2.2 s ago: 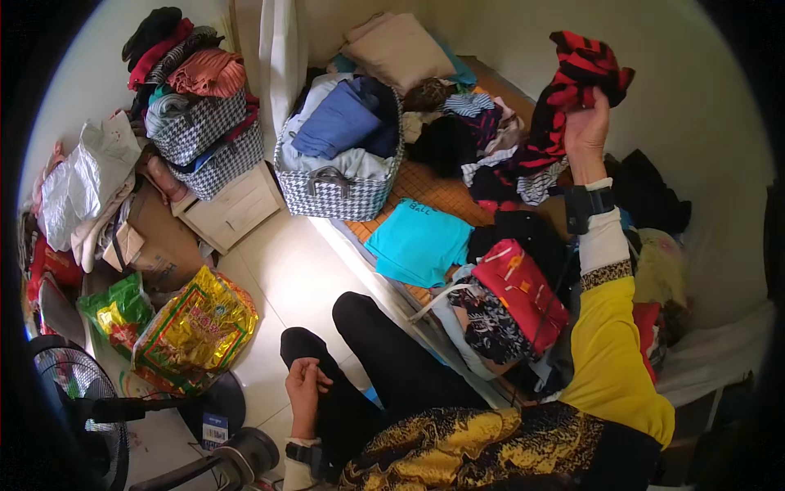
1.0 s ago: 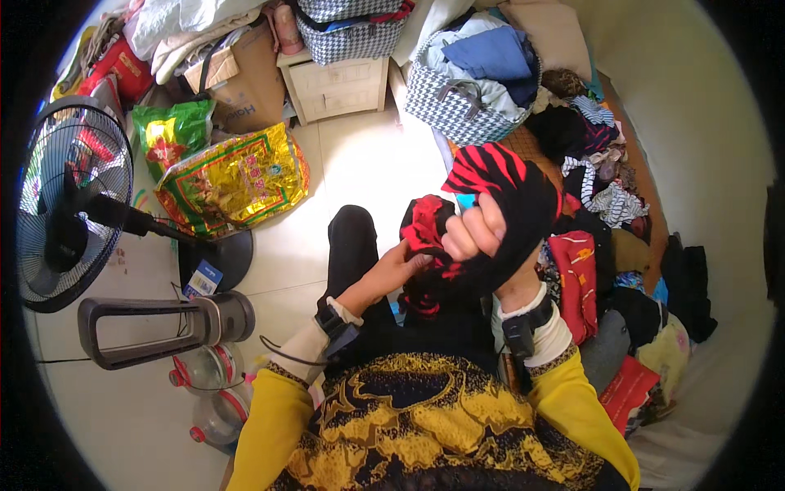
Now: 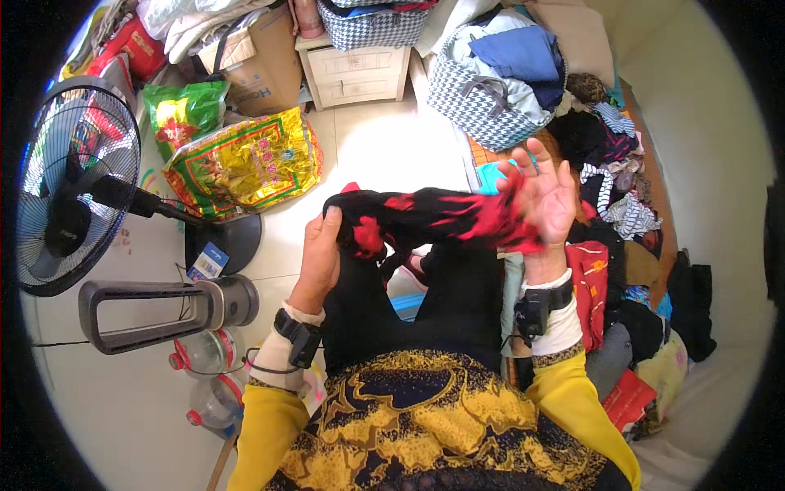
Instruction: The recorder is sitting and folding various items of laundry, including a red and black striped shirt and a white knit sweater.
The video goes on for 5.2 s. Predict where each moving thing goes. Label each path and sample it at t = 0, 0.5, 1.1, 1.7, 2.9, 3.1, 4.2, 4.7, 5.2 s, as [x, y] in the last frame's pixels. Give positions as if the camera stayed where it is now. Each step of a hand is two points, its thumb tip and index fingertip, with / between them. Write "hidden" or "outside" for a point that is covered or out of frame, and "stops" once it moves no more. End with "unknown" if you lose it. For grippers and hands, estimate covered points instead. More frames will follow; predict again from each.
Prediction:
red and black patterned shirt: [429, 218] [373, 223] [375, 218] [384, 222] [386, 244] [380, 244] [374, 244] [383, 252] [390, 252]
left hand: [335, 204]/[358, 198] [325, 186]/[375, 177] [315, 192]/[366, 170] [305, 198]/[347, 172] [357, 211]/[366, 209] [331, 199]/[343, 203] [345, 206]/[356, 214] [352, 218]/[362, 230] [386, 229]/[381, 223]
right hand: [568, 163]/[534, 142] [416, 246]/[405, 215] [382, 251]/[400, 189] [447, 209]/[435, 193] [414, 252]/[411, 238] [425, 240]/[422, 233] [397, 240]/[398, 215] [397, 224]/[392, 220] [387, 223]/[389, 216]

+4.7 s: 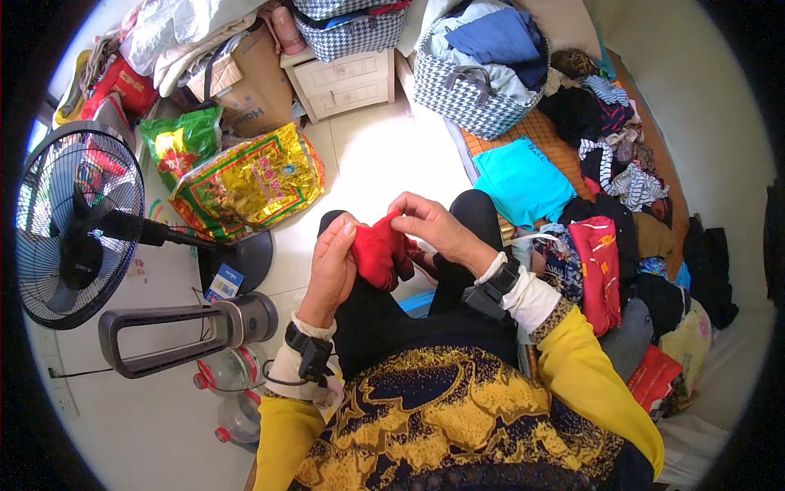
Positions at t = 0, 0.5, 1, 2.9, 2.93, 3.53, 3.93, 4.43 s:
red and black patterned shirt: [383, 252] [390, 251] [374, 248] [358, 236] [358, 236] [340, 253] [344, 258] [343, 261]
left hand: [348, 222]/[359, 233] [384, 229]/[379, 224] [355, 219]/[375, 216] [269, 204]/[297, 189] [272, 204]/[298, 189] [285, 220]/[310, 210] [291, 226]/[315, 218] [291, 234]/[316, 225]
right hand: [394, 223]/[388, 219] [382, 223]/[384, 215] [414, 240]/[411, 227] [431, 201]/[428, 196] [428, 204]/[424, 198] [380, 232]/[368, 219] [377, 242]/[366, 234] [372, 241]/[371, 241]

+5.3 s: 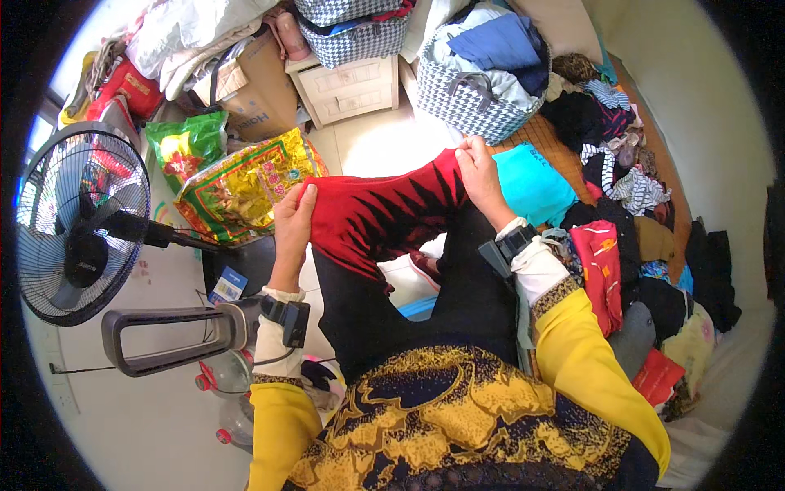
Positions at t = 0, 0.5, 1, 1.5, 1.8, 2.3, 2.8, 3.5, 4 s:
red and black patterned shirt: [384, 215] [367, 214] [358, 229] [376, 220] [384, 202] [389, 201] [400, 224] [418, 207] [404, 217]
left hand: [312, 186]/[321, 183] [289, 179]/[299, 173] [291, 181]/[302, 175] [306, 189]/[317, 186] [320, 187]/[327, 190] [321, 183]/[326, 193] [380, 209]/[384, 205] [420, 227]/[413, 195] [397, 210]/[383, 168]
right hand: [458, 150]/[461, 150] [436, 174]/[433, 180] [411, 242]/[415, 238] [446, 189]/[446, 189] [463, 154]/[463, 150] [445, 145]/[448, 147] [412, 180]/[404, 187] [433, 180]/[422, 182] [397, 179]/[385, 184]

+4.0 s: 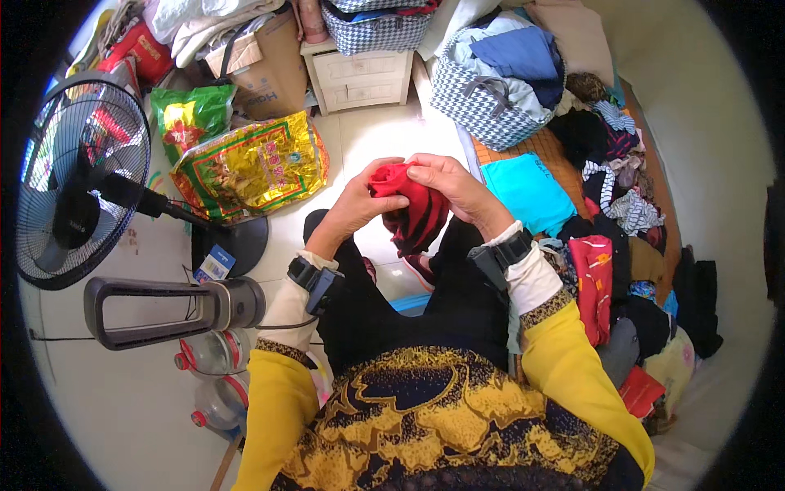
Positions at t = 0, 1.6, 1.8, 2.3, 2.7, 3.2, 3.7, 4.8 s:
red and black patterned shirt: [413, 209] [377, 187] [376, 187] [348, 204] [342, 210] [349, 217] [369, 195] [345, 228]
left hand: [406, 201]/[396, 158] [317, 166]/[326, 150] [316, 165]/[325, 149] [313, 168]/[322, 151] [297, 169]/[306, 153] [316, 179]/[327, 160] [304, 163]/[303, 143] [295, 175]/[311, 157]
right hand: [412, 169]/[399, 173] [439, 161]/[435, 171] [440, 162]/[435, 172] [392, 263]/[381, 259] [374, 271]/[369, 263] [389, 225]/[381, 220] [431, 184]/[424, 182] [396, 241]/[392, 236]

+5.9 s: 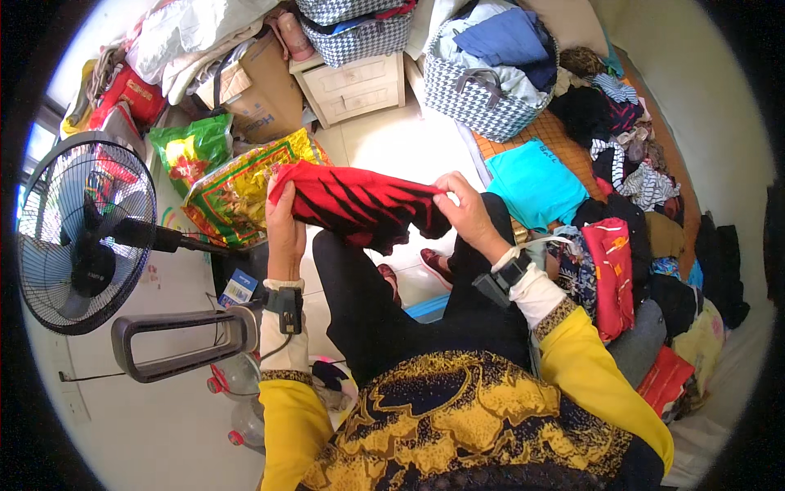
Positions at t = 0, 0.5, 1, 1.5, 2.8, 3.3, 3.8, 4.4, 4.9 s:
red and black patterned shirt: [364, 205] [369, 169] [390, 203] [414, 283] [411, 272] stops
left hand: [289, 182]/[287, 166] [296, 150]/[299, 142] [334, 214]/[330, 200] [385, 365]/[390, 349] [367, 257]/[367, 260] [358, 225]/[352, 234] [340, 226]/[338, 232] [366, 247]/[360, 234] [420, 346]/[422, 325]
right hand: [438, 197]/[442, 193] [438, 145]/[443, 141] [467, 170]/[471, 168] [494, 293]/[494, 286] [400, 192]/[404, 188] [396, 194]/[397, 181] [405, 187]/[403, 181] [460, 203]/[457, 202] [478, 248]/[478, 264]

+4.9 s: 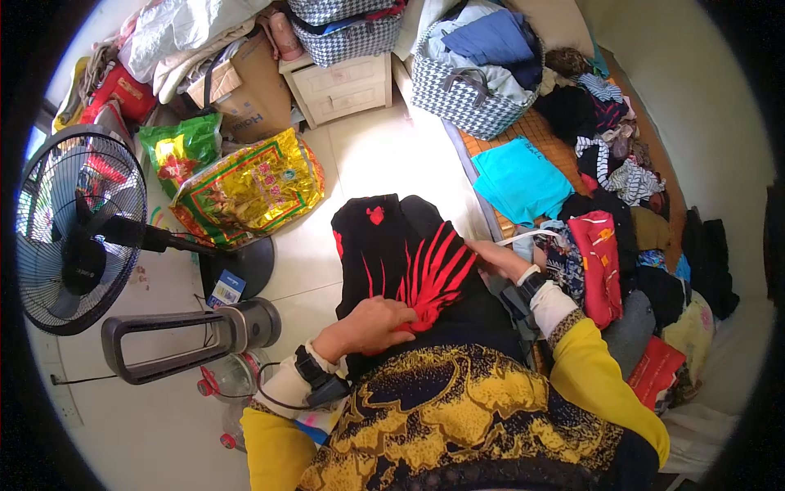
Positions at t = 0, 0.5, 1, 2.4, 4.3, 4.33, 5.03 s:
red and black patterned shirt: [400, 270] [400, 274] [390, 266] [378, 283] [374, 243] [374, 243] [364, 243]
left hand: [411, 340]/[412, 319] [415, 326]/[410, 312] [420, 337]/[430, 312] [418, 340]/[419, 334] [319, 219]/[324, 219] [323, 223]/[324, 223] [325, 250]/[311, 237]
right hand: [465, 243]/[466, 259] [468, 200]/[467, 190] [385, 175]/[382, 158] [325, 256]/[326, 258] [402, 225]/[393, 230] [402, 226]/[394, 230] [392, 225]/[391, 216]

